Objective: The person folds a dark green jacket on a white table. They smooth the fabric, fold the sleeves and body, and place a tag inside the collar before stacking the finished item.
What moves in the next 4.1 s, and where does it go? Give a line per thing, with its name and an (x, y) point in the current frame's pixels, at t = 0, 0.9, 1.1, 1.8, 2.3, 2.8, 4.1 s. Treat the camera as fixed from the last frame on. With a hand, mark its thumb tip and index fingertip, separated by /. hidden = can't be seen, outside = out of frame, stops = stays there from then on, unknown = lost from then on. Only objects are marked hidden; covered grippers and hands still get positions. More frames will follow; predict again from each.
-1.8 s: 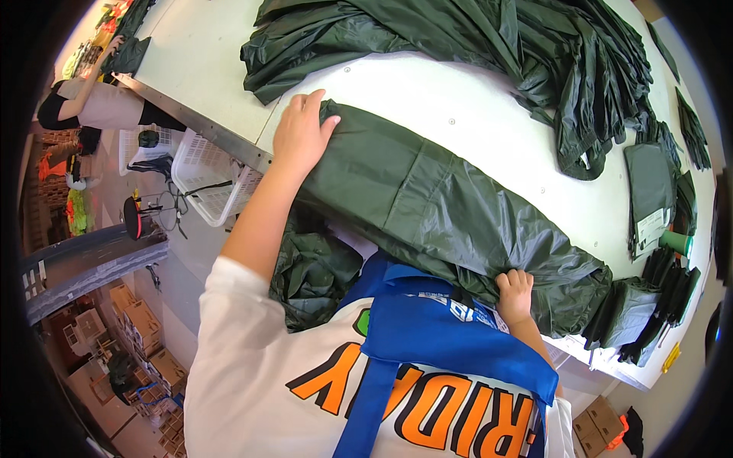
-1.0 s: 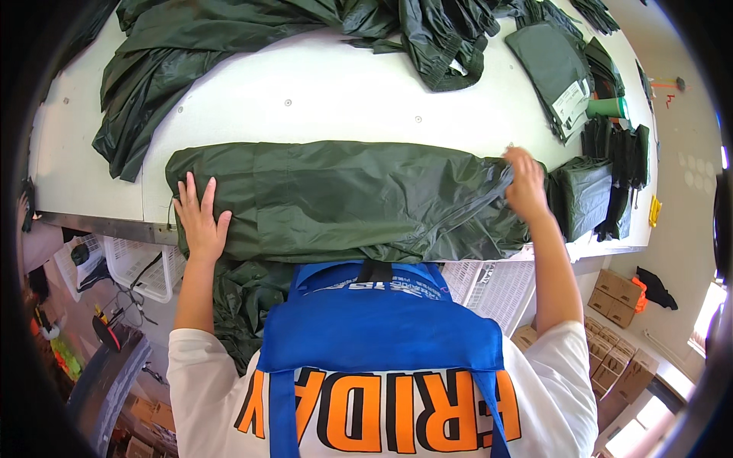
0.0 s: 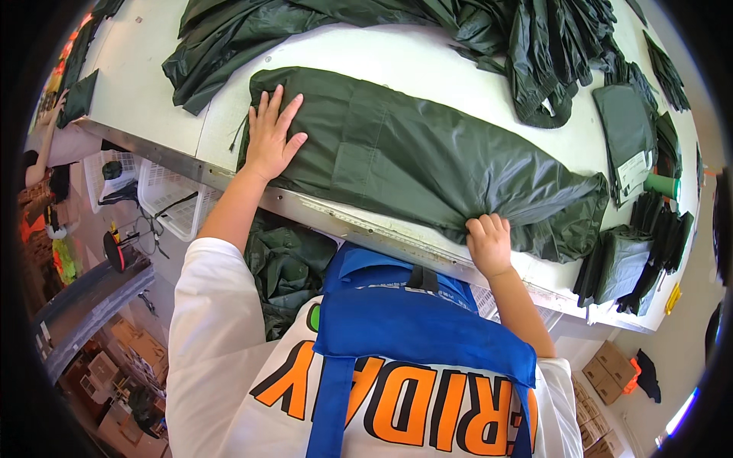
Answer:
dark green rain pants: (418, 158) (402, 156) (411, 156) (498, 180) (513, 190) (505, 192) (544, 203)
folded dark green jacket: (621, 263) (621, 263) (621, 263) (621, 263) (621, 263) (619, 268) (450, 174)
left hand: (307, 133)/(300, 96) (259, 130)/(259, 117) (313, 126)/(313, 68) (459, 214)/(476, 165) (444, 205)/(474, 161) (450, 208)/(475, 162) (475, 241)/(513, 224)
right hand: (474, 232)/(474, 228) (342, 134)/(372, 109) (363, 127)/(372, 110) (484, 182)/(495, 172) (599, 287)/(583, 286) (612, 303)/(615, 295) (587, 211)/(581, 208)

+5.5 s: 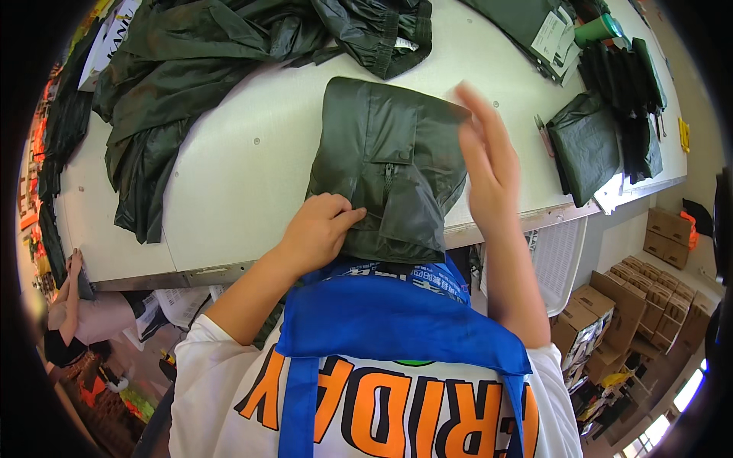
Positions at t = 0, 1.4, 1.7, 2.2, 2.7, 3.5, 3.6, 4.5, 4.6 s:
dark green rain pants: (387, 169) (374, 168) (466, 161) (507, 187) (554, 197) (439, 209) (442, 196) (475, 214) (479, 204)
green zip pouch with label: (527, 23) (527, 23) (527, 23) (524, 4) (451, 53) (410, 101) (408, 104) (475, 81) (478, 86)
stack of green labelled pouches: (533, 32) (533, 32) (533, 32) (538, 19) (480, 84) (380, 155) stops
left hand: (342, 227)/(363, 214) (389, 213)/(393, 208) (445, 206)/(449, 195) (517, 54)/(524, 42) (396, 139)/(414, 127) (397, 163)/(412, 144) (393, 168)/(414, 149) (410, 157)/(399, 113) (412, 160)/(416, 115)
right hand: (440, 160)/(441, 127) (389, 232)/(420, 171) (452, 221)/(487, 187) (505, 233)/(530, 206) (548, 232)/(575, 201) (489, 218)/(479, 179) (487, 207)/(482, 163) (485, 171)/(481, 129) (490, 159)/(490, 123)

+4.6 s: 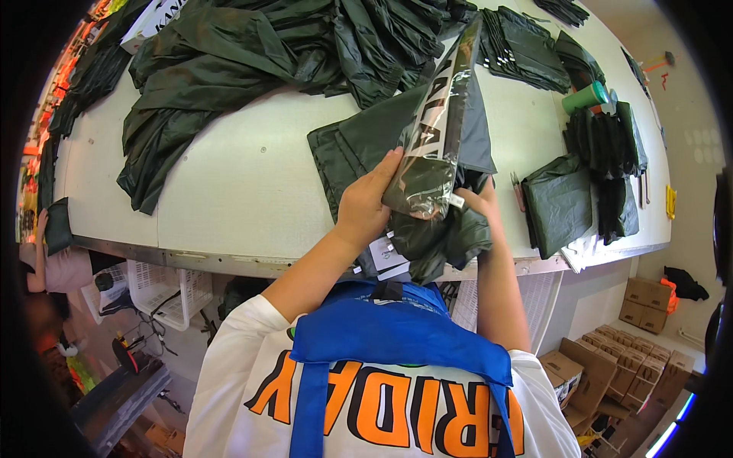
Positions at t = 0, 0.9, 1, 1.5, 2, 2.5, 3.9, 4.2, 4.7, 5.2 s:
dark green rain pants: (441, 235) (445, 227) (445, 226) (443, 222) (424, 234) (411, 233) (381, 249) (405, 257) (390, 184) (389, 205)
green zip pouch with label: (444, 126) (442, 156) (438, 155) (425, 160) (433, 155) (408, 150) (391, 162) (394, 173) (442, 176) (410, 224)
left hand: (387, 187)/(395, 148) (367, 225)/(374, 216) (374, 235)/(381, 223) (419, 244)/(423, 227) (387, 187)/(405, 194) (377, 201)/(393, 211) (370, 238)/(359, 208) (366, 250)/(352, 215) (359, 153)/(359, 136) (374, 173)/(374, 174)
right hand: (454, 195)/(461, 166) (459, 188)/(467, 179) (459, 192)/(466, 186) (449, 190)/(460, 174) (439, 182)/(452, 162) (432, 194)/(429, 186) (418, 209)/(427, 189) (431, 216)/(444, 211) (432, 239)/(429, 233) (408, 170)/(411, 150)

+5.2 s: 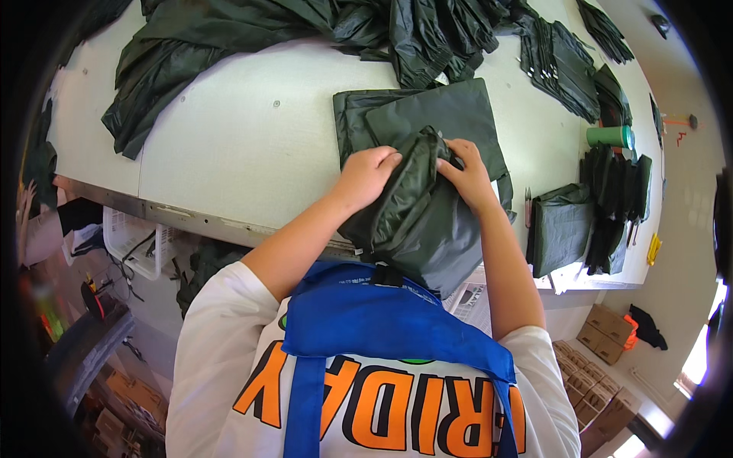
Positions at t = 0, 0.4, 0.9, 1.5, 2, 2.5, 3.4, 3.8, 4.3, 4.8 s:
dark green rain pants: (407, 195) (409, 202) (419, 215) (429, 224) (424, 219) (422, 220) (417, 233) (401, 223) (428, 178) (423, 171)
green zip pouch with label: (435, 229) (438, 225) (446, 237) (452, 244) (456, 248) (452, 245) (447, 217) (450, 208) (454, 193) (451, 190)
left hand: (399, 158)/(397, 158) (403, 160)/(401, 165) (416, 181)/(410, 170) (431, 193)/(424, 183) (416, 200)/(417, 199) (411, 176)/(409, 167) (420, 186)/(419, 185) (369, 200)/(370, 192) (391, 193)/(385, 189) (397, 206)/(386, 205)
right hand: (435, 164)/(441, 142) (425, 164)/(438, 140) (449, 189)/(453, 159) (448, 196)/(448, 165) (456, 195)/(456, 173) (451, 190)/(455, 165) (444, 174)/(457, 156) (436, 235)/(445, 203) (433, 205)/(444, 180) (415, 221)/(402, 199)

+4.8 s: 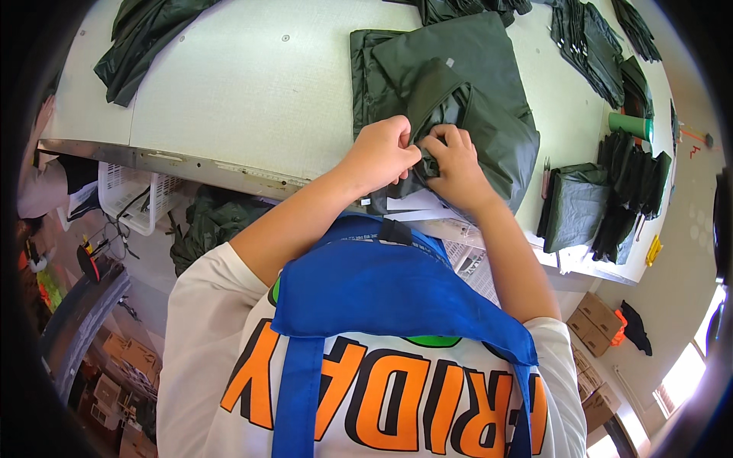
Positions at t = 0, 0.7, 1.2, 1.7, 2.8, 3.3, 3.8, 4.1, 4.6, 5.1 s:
dark green rain pants: (444, 120) (434, 109) (443, 87) hidden hidden hidden hidden hidden hidden hidden
green zip pouch with label: (475, 143) (466, 132) (465, 135) (464, 138) (466, 139) (472, 135) (461, 132) (460, 136) (570, 231) (500, 336)
left hand: (414, 153)/(402, 151) (399, 149)/(393, 135) (415, 139)/(413, 128) (425, 89)/(417, 86) (438, 102)/(433, 95) (418, 160)/(409, 154) (410, 159)/(401, 154) (411, 125)/(391, 99) (522, 287)/(538, 251) (473, 257)/(498, 239)
right hand: (431, 174)/(419, 147) (422, 162)/(433, 111) (413, 156)/(416, 113) (425, 135)/(443, 92) (421, 170)/(424, 165) (430, 149)/(434, 147) (442, 72)/(450, 76) (449, 90)/(462, 90) (518, 265)/(566, 253) (496, 371)/(494, 369)

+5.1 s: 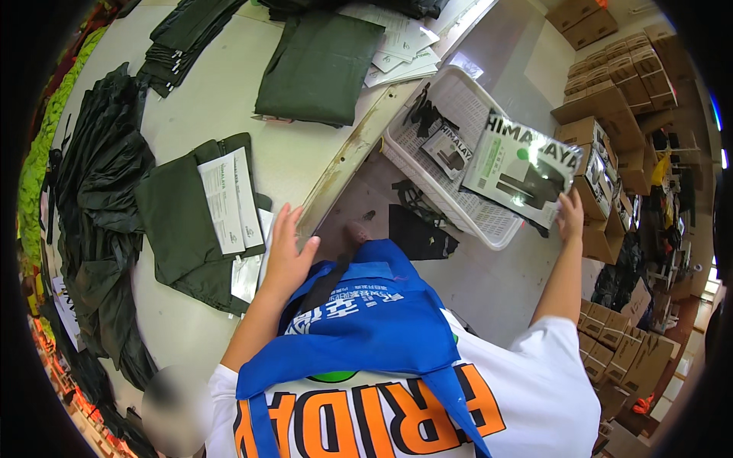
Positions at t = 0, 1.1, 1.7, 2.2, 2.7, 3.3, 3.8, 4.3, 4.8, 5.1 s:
loose dark green hooded jacket: hidden (378, 382) (368, 426) outside hidden (123, 289) (122, 298) hidden (126, 334) (145, 304)
left hand: (311, 241)/(299, 208) (375, 369)/(373, 380) (324, 453)/(311, 438) (326, 453)/(314, 442) unknown
right hand: (564, 194)/(565, 191) (313, 336)/(310, 332) (333, 431)/(330, 413) outside unknown

